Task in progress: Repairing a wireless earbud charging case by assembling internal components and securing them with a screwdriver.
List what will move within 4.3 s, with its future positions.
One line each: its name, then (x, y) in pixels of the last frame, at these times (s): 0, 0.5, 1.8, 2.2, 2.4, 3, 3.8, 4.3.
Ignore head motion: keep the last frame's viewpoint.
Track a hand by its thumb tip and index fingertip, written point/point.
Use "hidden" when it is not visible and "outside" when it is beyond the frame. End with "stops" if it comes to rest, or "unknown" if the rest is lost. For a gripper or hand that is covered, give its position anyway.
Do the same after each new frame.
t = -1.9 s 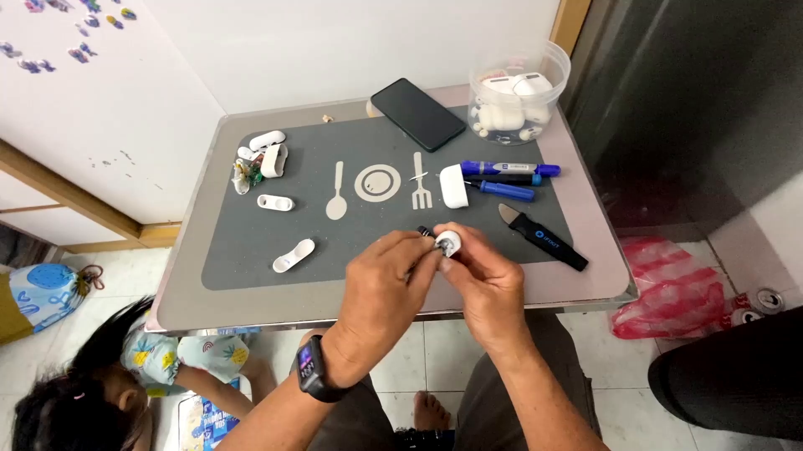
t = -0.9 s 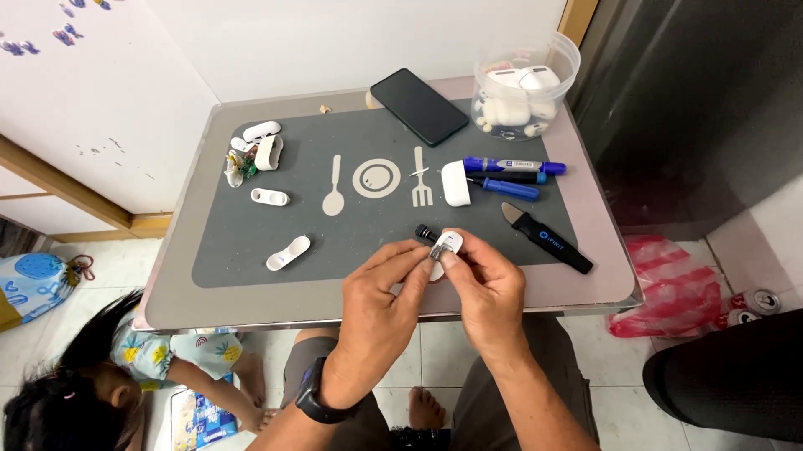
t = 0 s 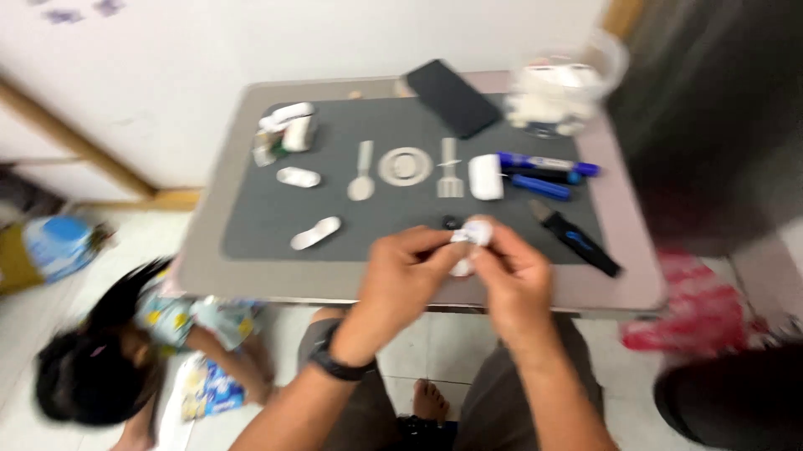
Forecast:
white earbud case lid shell: (470, 241) (496, 239) (466, 234) (465, 234) (461, 235) (461, 238) (458, 251) (436, 262)
white oval lid liner: (316, 233) (316, 233) (474, 247) (467, 245) (466, 244) (467, 246) (459, 259) (435, 273)
left hand: (463, 244)/(463, 237) (405, 233)/(406, 210) (447, 262)/(438, 246) (448, 256)/(442, 229) (449, 255)/(442, 228) (457, 253)/(451, 253) (452, 256)/(461, 265) (436, 269)/(454, 266)
right hand: (474, 250)/(477, 221) (504, 244)/(500, 217) (480, 256)/(486, 218) (480, 260)/(479, 221) (478, 256)/(477, 222) (473, 249)/(474, 225) (476, 247)/(464, 247) (460, 260)/(448, 255)

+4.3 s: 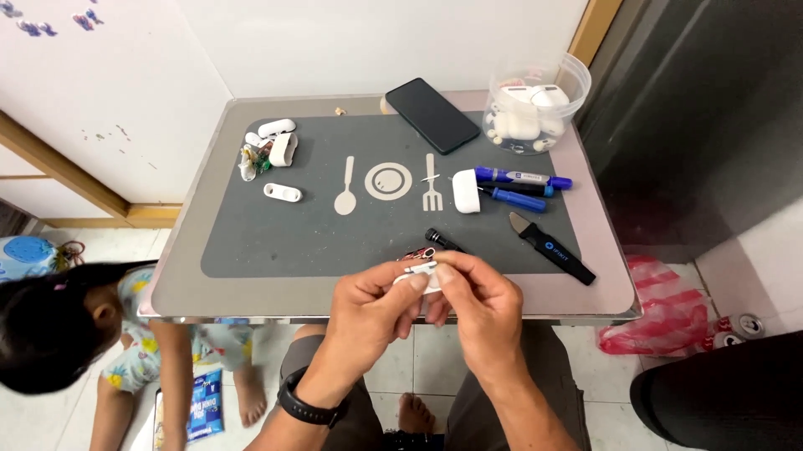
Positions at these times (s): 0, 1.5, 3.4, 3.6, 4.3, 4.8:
white earbud case lid shell: (420, 271) (309, 235) hidden (349, 223) (363, 229) (361, 225)
white oval lid liner: (419, 282) (325, 235) hidden hidden hidden hidden
red circuit board assembly with white frame: (418, 254) (418, 254) hidden (430, 228) (414, 221) (411, 221)
left hand: (420, 278)/(437, 275) (336, 234)/(332, 214) (358, 219)/(364, 200) (373, 236)/(374, 216) (387, 238)/(378, 214) (376, 233)/(363, 211)
right hand: (443, 268)/(431, 264) (414, 258)/(414, 214) (483, 225)/(474, 223) (434, 228)/(430, 225) (415, 228)/(417, 207) (408, 243)/(423, 208)

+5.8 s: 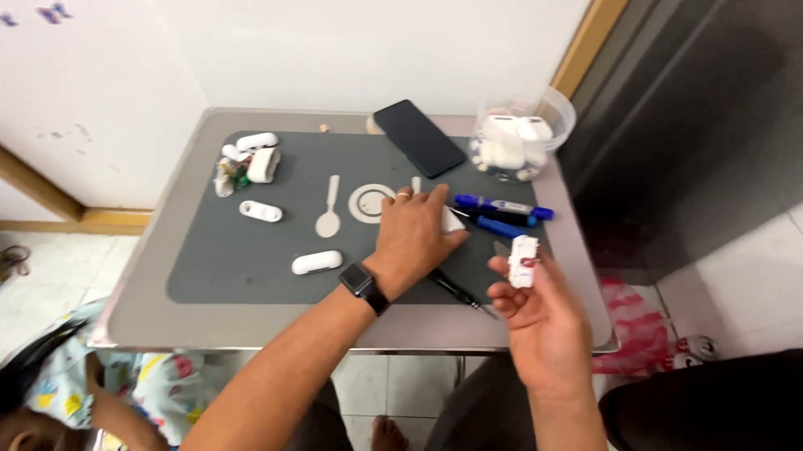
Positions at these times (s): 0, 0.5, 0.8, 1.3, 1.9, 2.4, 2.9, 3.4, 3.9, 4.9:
red circuit board assembly with white frame: (523, 261) (463, 261) (415, 262) (417, 265) (417, 274) (421, 266) (429, 256) (427, 257) (431, 258) (437, 253)
white earbud case body shell: (450, 220) (375, 263) (363, 279) (365, 289) (367, 290) (372, 286) (326, 268) (341, 276) (357, 283) (395, 288)
left hand: (463, 234)/(442, 195) (388, 294)/(362, 224) (377, 308)/(357, 248) (379, 319)/(356, 257) (382, 315)/(365, 260) (385, 315)/(364, 255) (289, 266)/(347, 247) (313, 281)/(351, 252) (336, 290)/(366, 259) (398, 320)/(386, 265)
right hand: (538, 269)/(525, 249) (463, 268)/(451, 247) (402, 279)/(420, 243) (404, 282)/(416, 250) (407, 287)/(421, 250) (407, 281)/(422, 246) (446, 269)/(443, 238) (441, 273)/(441, 246) (448, 272)/(449, 253) (451, 265)/(456, 255)

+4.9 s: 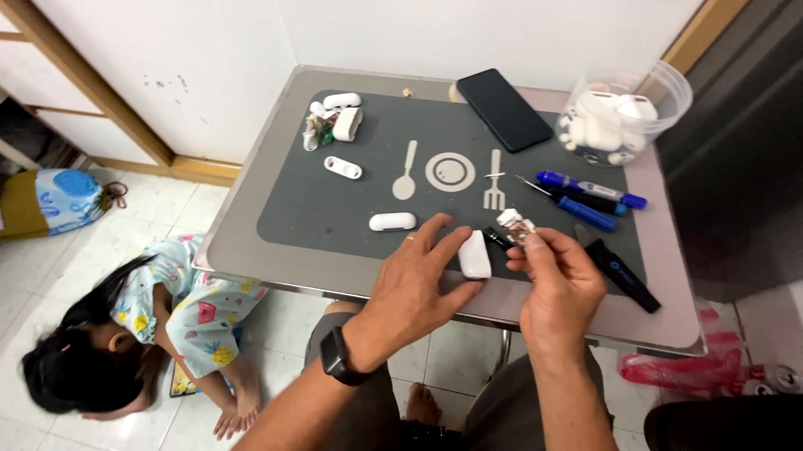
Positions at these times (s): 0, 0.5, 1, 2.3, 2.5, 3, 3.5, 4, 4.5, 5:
white earbud case lid shell: (393, 222) (402, 216) (410, 212) (405, 216) (406, 214) (409, 208) (422, 218) (457, 228) (453, 220) (475, 209)
red circuit board assembly with white frame: (517, 228) (517, 227) (519, 224) (534, 227) (528, 225) (522, 226) (527, 231) (517, 225) (494, 247) (497, 241)
white earbud case body shell: (474, 254) (463, 235) stops
left hand: (474, 286)/(468, 231) (431, 250)/(439, 219) (411, 222)/(409, 196) (400, 215)/(398, 192) (398, 216)/(397, 188) (405, 224)/(394, 183) (426, 239)/(412, 191) (465, 253)/(450, 200) (459, 246)/(459, 202) (472, 231)/(478, 193)
right hand: (531, 241)/(538, 232) (518, 246)/(538, 224) (535, 234)/(538, 224) (540, 241)/(553, 221) (536, 244)/(547, 220) (535, 241)/(536, 214) (557, 235)/(532, 217) (521, 245)/(530, 219) (482, 264)/(497, 235) (489, 261)/(503, 234)

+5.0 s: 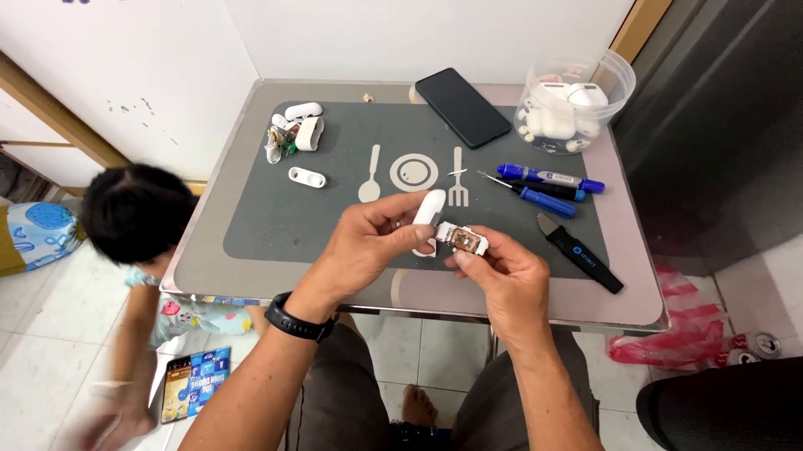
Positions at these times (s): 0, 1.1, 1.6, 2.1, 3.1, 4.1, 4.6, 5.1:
white earbud case lid shell: (429, 210) (470, 217) (473, 218) (480, 215) (371, 223) (380, 225) (418, 233) (374, 226)
red circuit board assembly with white frame: (463, 239) (489, 230) (496, 228) (495, 226) (492, 230) (492, 232) (492, 229) (479, 232)
left hand: (432, 232)/(437, 194) (478, 237)/(470, 198) (496, 246)/(479, 199) (495, 243)/(487, 192) (375, 237)/(370, 206) (396, 245)/(381, 205) (437, 255)/(429, 220) (381, 238)/(363, 203)
right hand: (456, 259)/(468, 231) (489, 246)/(479, 219) (499, 237)/(496, 211) (498, 236)/(491, 211) (499, 246)/(491, 218) (515, 229)/(500, 217) (497, 237)/(500, 214) (494, 240)/(504, 212)

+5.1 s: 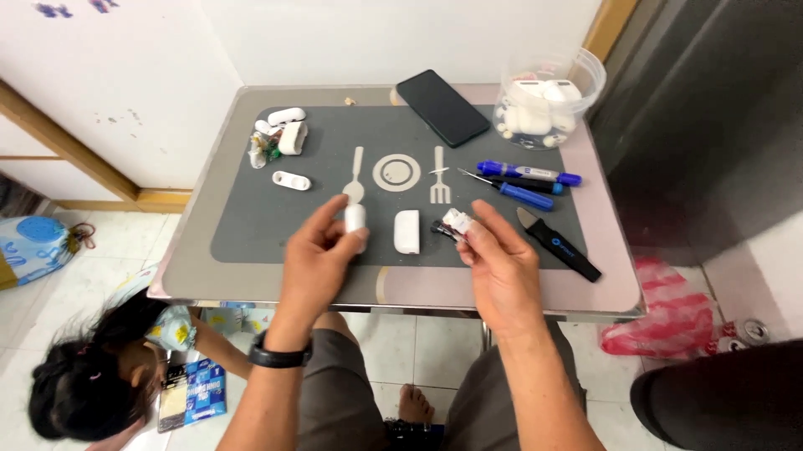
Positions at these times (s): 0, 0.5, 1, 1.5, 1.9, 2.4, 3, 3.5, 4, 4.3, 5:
white earbud case lid shell: (355, 222) (358, 230) (349, 227) (334, 234) stops
red circuit board assembly with white frame: (457, 224) (476, 218) (475, 215) (476, 215) (464, 219) (460, 224) (456, 225) stops
white earbud case body shell: (406, 232) (406, 232) (406, 232) (405, 205) (406, 205) (417, 222) (415, 224) (418, 229) (418, 235) (416, 237) (408, 238)
left hand: (361, 233)/(343, 200) (365, 246)/(352, 205) (359, 238)/(352, 218) (425, 213)/(397, 185) (414, 234)/(409, 169) (434, 262)/(402, 183) (430, 264)/(396, 184) (428, 267)/(411, 197) (427, 274)/(418, 206) (424, 274)/(416, 210) (409, 262)/(414, 213)
right hand: (471, 231)/(480, 204) (470, 239)/(479, 207) (472, 230)/(480, 203) (470, 226)/(484, 205) (467, 228)/(477, 199) (464, 231)/(465, 203) (462, 239)/(466, 205) (455, 246)/(468, 204) (453, 248)/(469, 207) (452, 248)/(466, 209) (456, 246)/(463, 209)

